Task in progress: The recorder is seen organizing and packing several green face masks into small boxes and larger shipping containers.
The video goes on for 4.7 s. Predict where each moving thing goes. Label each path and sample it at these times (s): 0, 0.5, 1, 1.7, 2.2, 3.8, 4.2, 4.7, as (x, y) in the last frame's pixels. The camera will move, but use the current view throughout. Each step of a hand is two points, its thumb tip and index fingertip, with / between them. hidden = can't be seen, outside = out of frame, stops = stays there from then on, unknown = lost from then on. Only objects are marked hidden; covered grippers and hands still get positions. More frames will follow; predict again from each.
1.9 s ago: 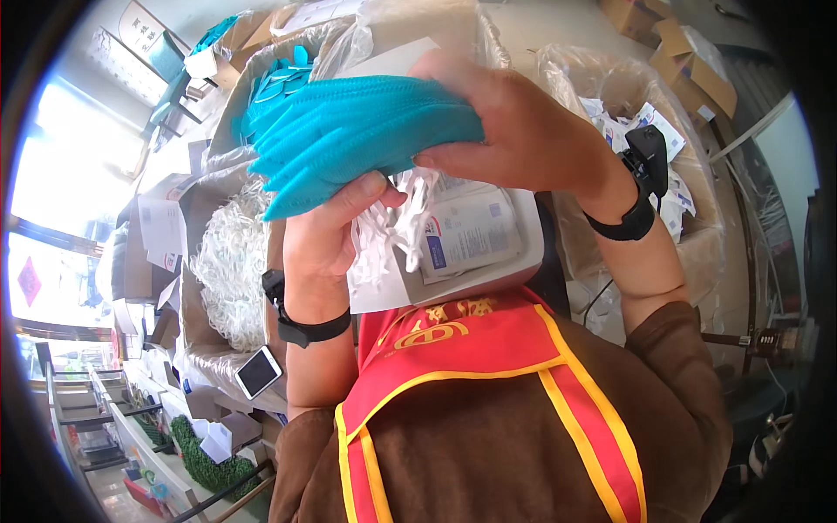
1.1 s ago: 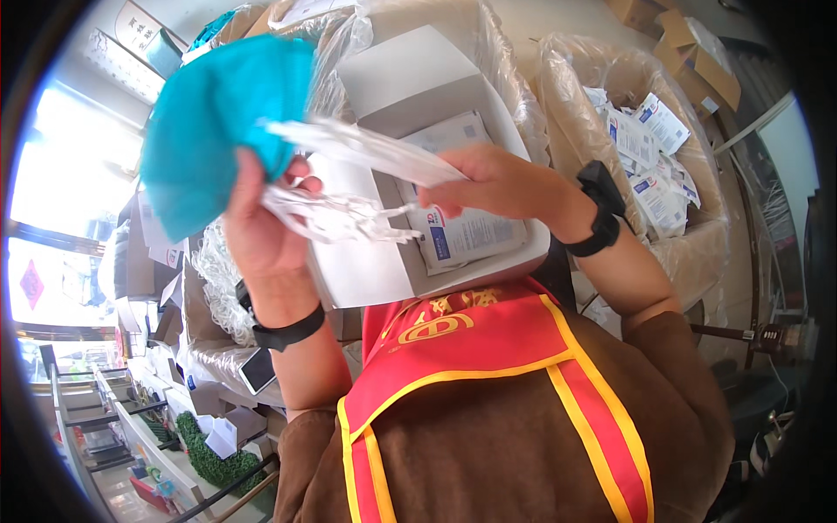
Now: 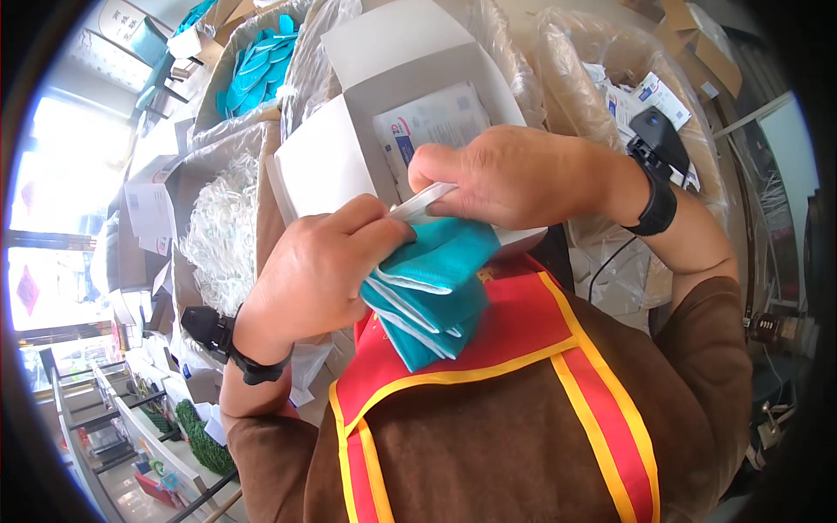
stack of teal face masks: (432, 285) (444, 296) (430, 283) (371, 281) (394, 297) (204, 192) (164, 169) (217, 104)
left hand: (394, 290)/(404, 238) (379, 275)/(404, 242) (365, 276)/(394, 223) (341, 285)/(357, 244) (357, 282)/(386, 258) (206, 205)/(249, 165) (170, 198)/(214, 161) (229, 152)/(304, 87)
right hand: (440, 212)/(443, 202) (455, 209)/(441, 202) (461, 242)/(477, 221) (479, 137)/(467, 155) (412, 266)/(411, 247) (367, 138)/(355, 159) (456, 210)/(472, 204) (377, 191)/(392, 215)

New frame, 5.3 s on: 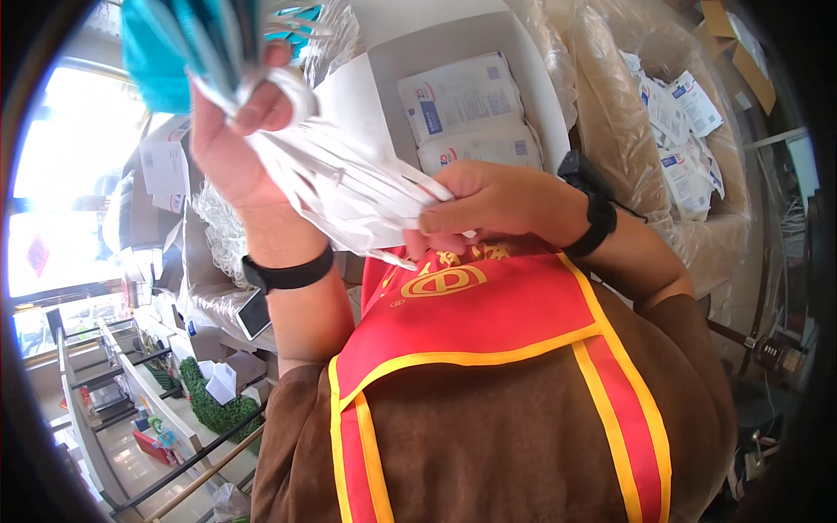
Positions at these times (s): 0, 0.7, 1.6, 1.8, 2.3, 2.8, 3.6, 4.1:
stack of teal face masks: (194, 46) (390, 281) (151, 72) (178, 34) (186, 37) (433, 249) (299, 122) (389, 125)
left hand: (194, 80)/(254, 27) (343, 262)/(341, 217) (170, 120)/(215, 75) (182, 82)/(239, 27) (195, 69)/(228, 27) (333, 218)/(346, 156) (307, 133)/(285, 110) (397, 143)/(390, 124)
right hand: (413, 230)/(426, 256) (554, 255)/(567, 256) (451, 56)/(442, 106) (384, 86)/(373, 131) (395, 182)/(404, 242) (490, 175)/(502, 208) (646, 246)/(638, 258) (601, 312)/(598, 315)

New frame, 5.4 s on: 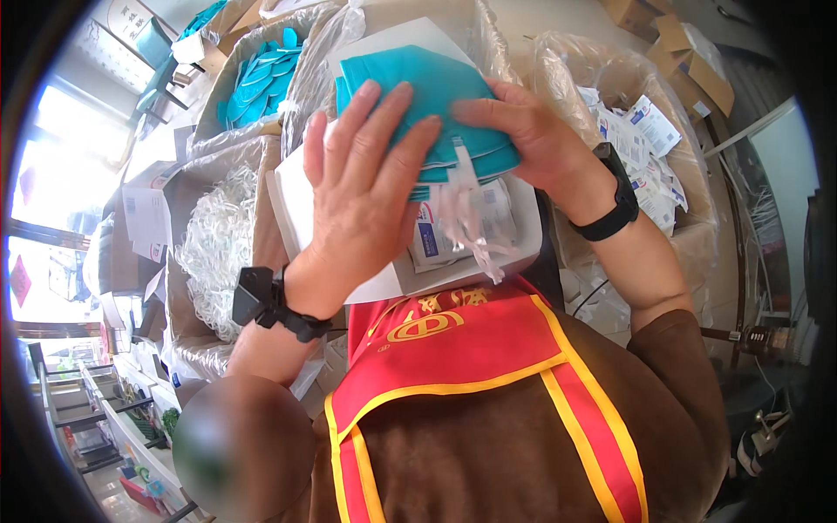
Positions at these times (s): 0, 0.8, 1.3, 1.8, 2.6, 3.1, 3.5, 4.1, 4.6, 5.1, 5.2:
stack of teal face masks: (425, 115) (427, 258) (289, 227) (384, 129) (426, 339) (329, 155) (369, 155) (336, 170) (426, 164) (445, 207) (419, 195)
bundle of white elastic straps: hidden (458, 259) (643, 243) (626, 311) (580, 414) (496, 151) (442, 201) (528, 143) (475, 130) (449, 156) (479, 210)
left hand: (400, 184)/(431, 124) (444, 278)/(455, 215) (286, 302)/(281, 279) (353, 181)/(364, 162) (372, 397)/(364, 381) (319, 214)/(303, 197) (359, 206)/(345, 189) (335, 192)/(322, 163) (379, 185)/(402, 142) (391, 206)/(428, 182) (368, 207)/(400, 184)
right hand: (466, 103)/(436, 93) (465, 280)/(466, 268) (626, 277)/(613, 271) (403, 220)/(399, 217) (581, 461)/(579, 426) (479, 163)/(470, 170) (423, 232)/(413, 219) (515, 166)/(497, 145) (452, 153)/(427, 139) (444, 164)/(425, 171) (453, 169)/(431, 189)

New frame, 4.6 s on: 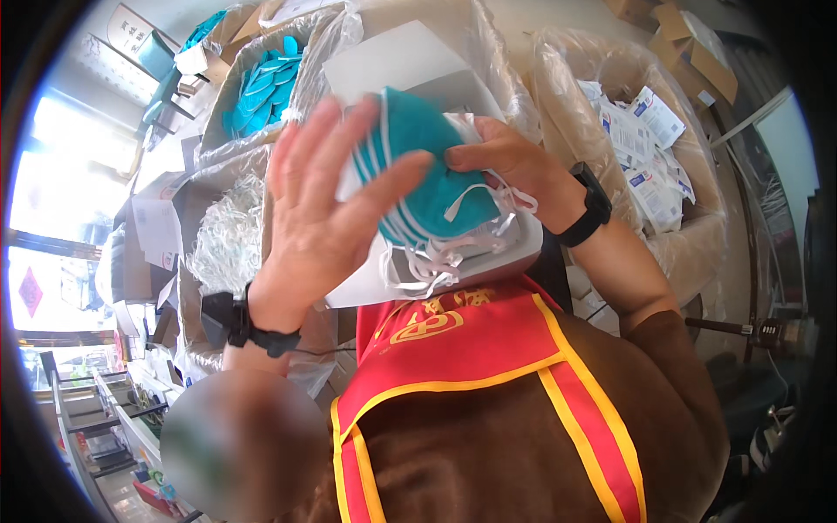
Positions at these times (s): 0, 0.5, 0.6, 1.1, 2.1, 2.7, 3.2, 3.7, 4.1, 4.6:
stack of teal face masks: (421, 167) (441, 210) (413, 199) (414, 267) (361, 143) (441, 195) (403, 348) (228, 263) (237, 102) hidden
bundle of white elastic straps: (468, 131) (445, 158) (478, 210) (463, 267) (462, 159) (450, 289) (602, 409) (688, 205) (541, 189) (397, 170)
left hand: (373, 191)/(390, 149) (386, 211)/(420, 186) (365, 213)/(393, 189) (415, 285)/(430, 235) (319, 193)/(329, 183) (415, 276)/(417, 240) (365, 395)/(361, 378) (249, 288)/(236, 268) (230, 111)/(229, 114) (409, 188)/(376, 134)
right hand: (445, 156)/(422, 142) (439, 166)/(424, 174) (450, 171)/(431, 192) (461, 321)/(426, 273) (479, 131)/(436, 149) (455, 337)/(447, 306) (605, 465)/(586, 432) (685, 221)/(653, 200) (539, 171)/(526, 179) (408, 177)/(384, 184)

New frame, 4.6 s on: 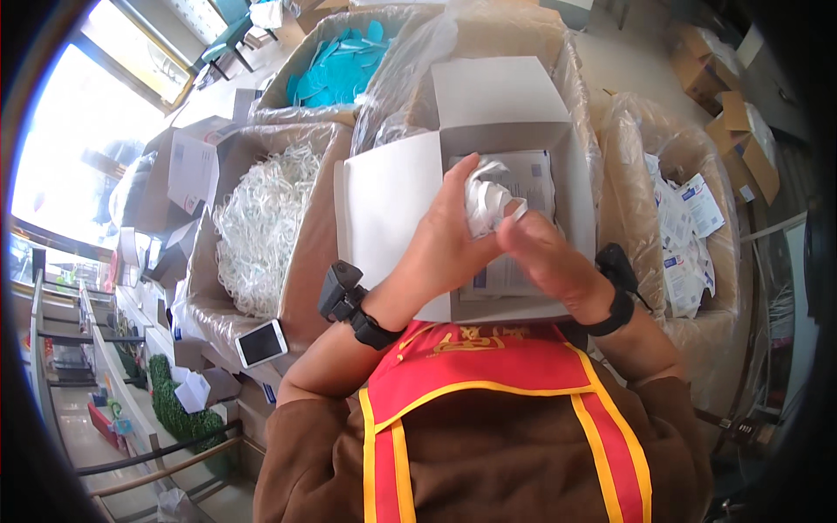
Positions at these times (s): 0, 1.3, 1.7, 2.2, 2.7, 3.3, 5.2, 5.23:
white printed mask packet: (504, 275) (501, 261) (519, 241) (516, 261) (525, 277) (533, 280) (503, 263) (502, 262)
left hand: (492, 220)/(475, 157) (450, 235)/(435, 174) (479, 224)/(469, 202) (479, 204)/(477, 206) (480, 201)/(478, 213) (476, 202)/(472, 200) (444, 184)/(445, 195) (438, 181)/(440, 194)
right hand: (509, 215)/(470, 209) (488, 237)/(487, 219) (527, 227)/(526, 210) (525, 217)/(510, 199) (513, 234)/(516, 228) (517, 224)/(522, 210) (507, 309)/(504, 304) (506, 318)/(501, 312)

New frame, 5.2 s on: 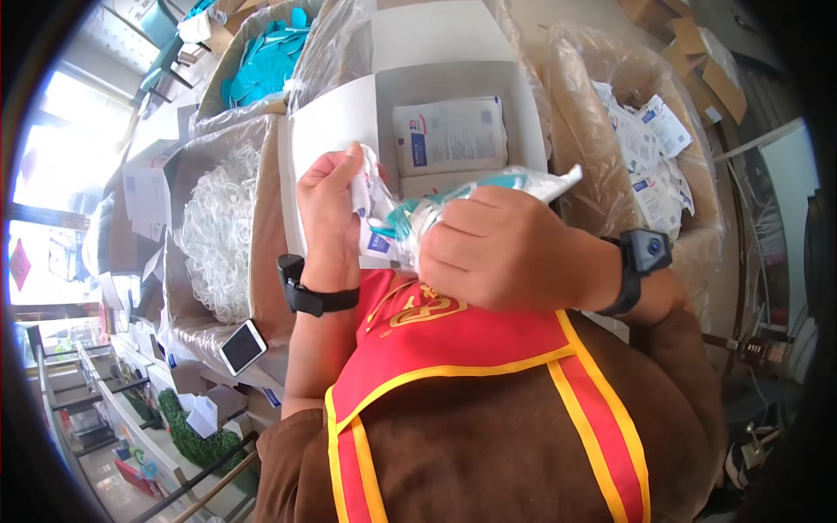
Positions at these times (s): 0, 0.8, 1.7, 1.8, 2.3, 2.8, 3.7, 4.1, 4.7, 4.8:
white printed mask packet: (438, 209) (419, 247) (430, 198) (429, 189) (423, 202) (425, 209) (412, 200) (419, 199) (439, 212) (438, 216)
single teal face mask: hidden (411, 236) (412, 179) (391, 165) (316, 144) (374, 153) (394, 152) (222, 208) (355, 283) (349, 283)
left hand: (362, 143)/(367, 155) (335, 180)/(344, 179) (357, 196)/(363, 180) (333, 177)/(333, 168) (244, 167)/(234, 144) (312, 153)/(312, 144) (320, 138)/(344, 141) (130, 167)/(149, 178) (411, 206)/(414, 180) (409, 207)/(411, 175)
right hand: (452, 268)/(443, 262) (465, 241)/(444, 172) (475, 196)/(471, 155) (484, 187)/(482, 153) (498, 189)/(477, 173) (501, 192)/(482, 184) (479, 190)/(452, 174) (486, 179)/(462, 171) (470, 201)/(452, 165) (467, 208)/(447, 169)

